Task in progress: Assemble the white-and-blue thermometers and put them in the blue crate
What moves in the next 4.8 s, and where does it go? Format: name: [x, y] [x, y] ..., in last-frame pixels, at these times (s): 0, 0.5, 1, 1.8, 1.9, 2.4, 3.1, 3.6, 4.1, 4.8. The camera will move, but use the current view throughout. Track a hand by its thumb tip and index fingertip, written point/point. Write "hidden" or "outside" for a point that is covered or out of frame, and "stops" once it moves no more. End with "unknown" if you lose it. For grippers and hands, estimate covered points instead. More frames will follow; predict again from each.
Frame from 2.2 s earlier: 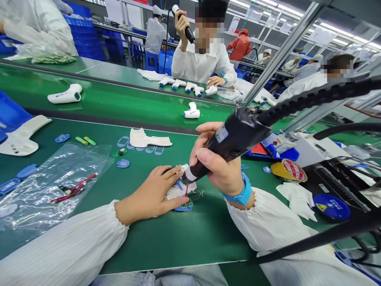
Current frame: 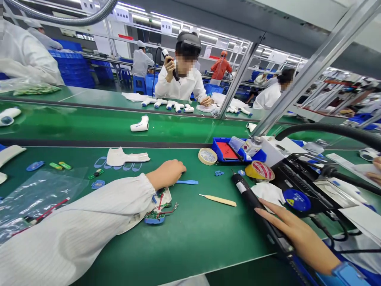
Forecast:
black electric screwdriver: [262, 213] [249, 196] stops
white thermometer half-shell with circuit board and wires: [158, 203] [158, 203] [153, 199] [144, 194] [142, 196] [144, 190] [143, 195] [142, 198] [143, 199] [166, 203]
small blue sensor cap: [165, 169] [170, 168] [82, 184] [106, 162] [107, 162] [107, 156] [105, 154] [49, 170] [112, 165] [104, 162]
left hand: [180, 173]/[184, 176] [179, 170]/[180, 166] [147, 171]/[144, 171] [137, 171]/[138, 163] [137, 171]/[138, 163] [134, 172]/[137, 164] [133, 175]/[137, 169] [132, 171]/[141, 164] [134, 174]/[141, 161] [150, 198]/[157, 182]
right hand: [281, 222]/[257, 211] [179, 208]/[172, 210] unknown

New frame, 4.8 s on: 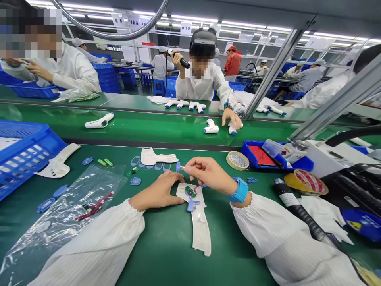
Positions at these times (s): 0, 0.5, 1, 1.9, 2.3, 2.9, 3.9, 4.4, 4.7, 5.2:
white thermometer half-shell with circuit board and wires: [195, 205] [189, 191] [188, 190] [190, 191] [190, 190] [189, 187] [186, 195] [187, 194] [188, 195] [190, 196]
small blue sensor cap: [178, 167] [174, 174] [171, 176] [172, 176] [172, 176] [171, 174] hidden hidden hidden hidden
left hand: [183, 199]/[188, 183] [180, 184]/[174, 171] [179, 184]/[174, 170] [180, 184]/[176, 169] [181, 184]/[175, 169] [177, 173]/[176, 168] [180, 181]/[179, 175] [176, 184]/[178, 178] [178, 183]/[178, 178] [176, 171]/[178, 176]
right hand: [184, 167]/[186, 172] [180, 173]/[180, 176] [178, 175]/[177, 176] [179, 176]/[178, 177] [179, 176]/[179, 178] [180, 178]/[180, 180] [171, 189]/[168, 187] [170, 185]/[170, 189] [167, 190]/[168, 195] [181, 172]/[182, 175]

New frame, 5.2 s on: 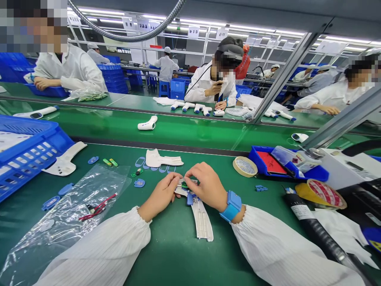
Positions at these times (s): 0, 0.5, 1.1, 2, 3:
white thermometer half-shell with circuit board and wires: [195, 202] [195, 205] [196, 205] [188, 179] [191, 190]
left hand: [181, 175]/[183, 180] [180, 175]/[183, 177] [181, 176]/[183, 178] [171, 165]/[172, 160] [174, 175]/[178, 165]
right hand: [187, 176]/[187, 180] [180, 185]/[183, 187] [179, 188]/[182, 188] [190, 181]/[191, 170] [190, 163]/[186, 166]

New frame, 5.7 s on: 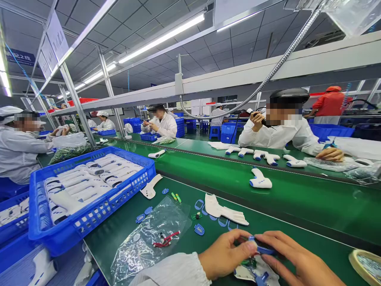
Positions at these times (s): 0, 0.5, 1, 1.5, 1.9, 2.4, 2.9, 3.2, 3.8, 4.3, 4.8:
white thermometer half-shell with circuit board and wires: [257, 269] [252, 268] [246, 243] [244, 239] [245, 242] [245, 245] [244, 241] [244, 238] [250, 249] [249, 247] [245, 247]
left hand: [255, 241]/[257, 242] [259, 252]/[259, 258] [251, 234]/[253, 227] [250, 234]/[254, 226] [255, 239]/[257, 226] [261, 250]/[258, 236] [243, 221]/[244, 221] [243, 221]/[245, 223] [251, 231]/[248, 227] [246, 226]/[248, 231] [246, 227]/[247, 235]

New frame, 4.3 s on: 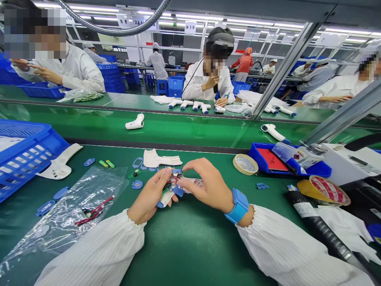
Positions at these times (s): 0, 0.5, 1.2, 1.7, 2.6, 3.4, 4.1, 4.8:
white thermometer half-shell with circuit board and wires: [176, 184] [174, 184] [171, 183] [170, 184] [171, 172] [172, 170] [173, 172] [173, 173]
left hand: [174, 168]/[178, 171] [174, 169]/[177, 174] [179, 177]/[178, 170] [177, 175]/[177, 170] [165, 162]/[168, 162] [165, 164]/[166, 160] [168, 166]/[168, 162] [167, 165]/[170, 163]
right hand: [178, 182]/[181, 172] [188, 187]/[182, 188] [181, 180]/[174, 175] [179, 180]/[174, 171] [186, 174]/[188, 175] [187, 168]/[186, 170] [190, 166]/[189, 169] [190, 165]/[187, 162]

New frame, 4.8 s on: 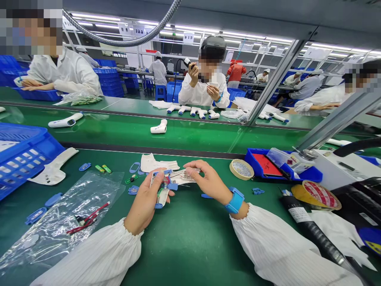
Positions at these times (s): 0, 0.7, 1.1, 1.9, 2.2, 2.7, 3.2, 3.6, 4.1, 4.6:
white thermometer half-shell with circuit board and wires: [171, 179] [169, 177] [169, 177] [169, 178] [168, 178] [171, 180] [172, 182] [170, 183] [171, 184] [165, 190]
left hand: [165, 170]/[167, 168] [162, 168]/[166, 168] [162, 168]/[166, 168] [162, 168]/[167, 168] [163, 168]/[166, 168] [165, 170]/[168, 168] [166, 171]/[170, 170] [165, 169]/[170, 174] [173, 179]/[171, 174] [161, 190]/[164, 181]
right hand: [187, 170]/[185, 168] [185, 176]/[185, 174] [185, 175]/[184, 176] [186, 174]/[184, 175] [186, 174]/[184, 175] [185, 178]/[186, 167] [182, 179]/[182, 177] [180, 190]/[175, 177] [185, 188]/[179, 185] [177, 197]/[171, 188]

